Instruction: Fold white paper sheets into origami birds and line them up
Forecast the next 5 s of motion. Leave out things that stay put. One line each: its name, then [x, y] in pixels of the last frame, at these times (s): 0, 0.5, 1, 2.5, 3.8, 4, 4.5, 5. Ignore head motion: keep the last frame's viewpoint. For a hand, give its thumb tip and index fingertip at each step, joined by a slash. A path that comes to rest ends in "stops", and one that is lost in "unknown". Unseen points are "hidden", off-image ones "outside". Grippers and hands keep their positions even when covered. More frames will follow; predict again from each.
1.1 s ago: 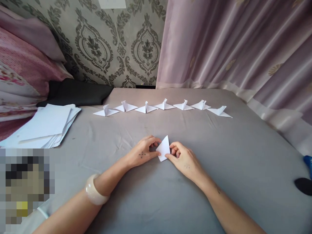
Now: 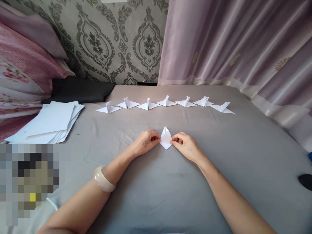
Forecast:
left hand: [160, 140]/[160, 142] [159, 141]/[161, 144] [161, 143]/[160, 148] [170, 139]/[163, 138] [160, 145]/[163, 139] [161, 142]/[163, 139] [161, 138]/[162, 140] [157, 141]/[162, 138]

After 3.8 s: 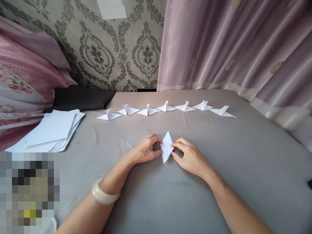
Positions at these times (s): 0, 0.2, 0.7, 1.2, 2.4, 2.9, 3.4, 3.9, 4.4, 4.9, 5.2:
left hand: [160, 151]/[163, 145] [161, 149]/[163, 146] [162, 144]/[162, 147] [157, 148]/[163, 145] [161, 143]/[161, 146] [160, 143]/[163, 142] [163, 154]/[168, 151] [158, 152]/[164, 154] [159, 142]/[162, 142] [161, 135]/[164, 136] [165, 140]/[165, 133]
right hand: [174, 152]/[170, 148] [175, 150]/[170, 147] [176, 148]/[172, 149] [175, 150]/[172, 152] [173, 145]/[174, 149] [173, 145]/[176, 149] [175, 152]/[170, 147] [184, 156]/[174, 153] [176, 148]/[174, 146] [179, 141]/[177, 140] [180, 143]/[178, 141]

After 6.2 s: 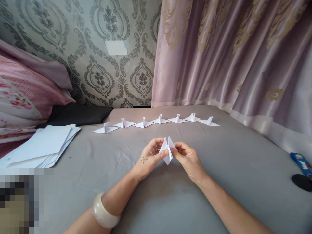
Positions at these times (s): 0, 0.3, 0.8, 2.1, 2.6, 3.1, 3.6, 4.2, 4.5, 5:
white paper origami bird: [167, 151] [164, 146] [168, 150] [163, 147] [171, 154] [168, 156] [170, 161] [170, 163] [170, 161] [170, 159]
left hand: [171, 151]/[168, 146] [166, 146]/[165, 147] [167, 147]/[168, 149] [164, 144]/[167, 146] [174, 154]/[177, 150] [173, 152]/[175, 153] [175, 155]/[176, 162] [176, 158]/[176, 165] [173, 158]/[173, 162] [176, 159]/[176, 158]
right hand: [171, 149]/[170, 149] [167, 153]/[165, 147] [169, 150]/[168, 152] [167, 156]/[165, 155] [175, 149]/[174, 153] [174, 149]/[172, 150] [174, 149]/[175, 151] [175, 148]/[179, 143] [175, 155]/[174, 147] [176, 153]/[176, 154]

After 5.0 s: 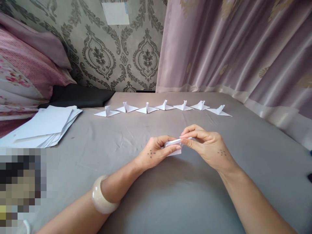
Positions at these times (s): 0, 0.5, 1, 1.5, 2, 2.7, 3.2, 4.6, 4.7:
white paper origami bird: [175, 146] [176, 146] [168, 142] [169, 142] [170, 146] [171, 146] [172, 145] stops
left hand: [180, 147]/[181, 146] [178, 141]/[181, 145] [172, 133]/[171, 139] [172, 133]/[171, 141] [159, 145]/[167, 143] [166, 142]/[165, 146] [165, 141]/[164, 144] [170, 150]/[170, 150] [180, 155]/[172, 145]
right hand: [182, 141]/[182, 142] [180, 137]/[178, 136] [174, 137]/[175, 136] [175, 138]/[171, 141] [174, 142]/[171, 144] [178, 142]/[176, 148] [177, 142]/[177, 147] [190, 150]/[180, 149] [187, 146]/[179, 141]

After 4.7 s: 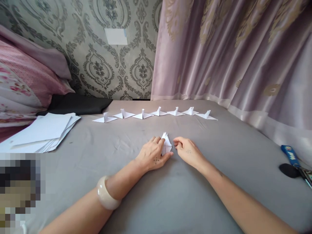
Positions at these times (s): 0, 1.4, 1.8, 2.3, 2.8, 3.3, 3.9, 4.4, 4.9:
left hand: [172, 153]/[166, 146] [167, 142]/[165, 145] [162, 148]/[162, 147] [160, 152]/[165, 151] [162, 147]/[161, 151] [163, 146]/[160, 151] [162, 153]/[165, 156] [156, 147]/[162, 147] [166, 148]/[162, 146]
right hand: [178, 145]/[172, 142] [173, 144]/[176, 153] [172, 148]/[176, 155] [177, 153]/[170, 150] [175, 147]/[174, 154] [174, 148]/[174, 153] [178, 154]/[169, 153] [184, 152]/[177, 153] [168, 151]/[174, 148]

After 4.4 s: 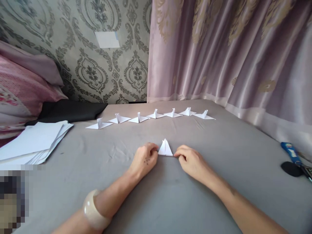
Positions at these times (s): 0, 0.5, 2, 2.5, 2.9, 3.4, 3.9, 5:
white paper origami bird: [165, 149] [166, 154] [162, 154] [161, 153] [162, 149] [167, 158] [164, 155] [164, 159]
left hand: [153, 153]/[159, 151] [163, 153]/[160, 150] [157, 156]/[162, 148] [160, 148]/[162, 148] [164, 150]/[161, 154] [167, 151]/[169, 155] [165, 153]/[169, 152] [170, 152]/[173, 151]
right hand: [182, 156]/[175, 157] [166, 156]/[172, 151] [176, 154]/[172, 145] [165, 168]/[165, 165] [169, 160]/[169, 168] [173, 150]/[171, 151] [170, 148]/[172, 155] [173, 146]/[172, 154]

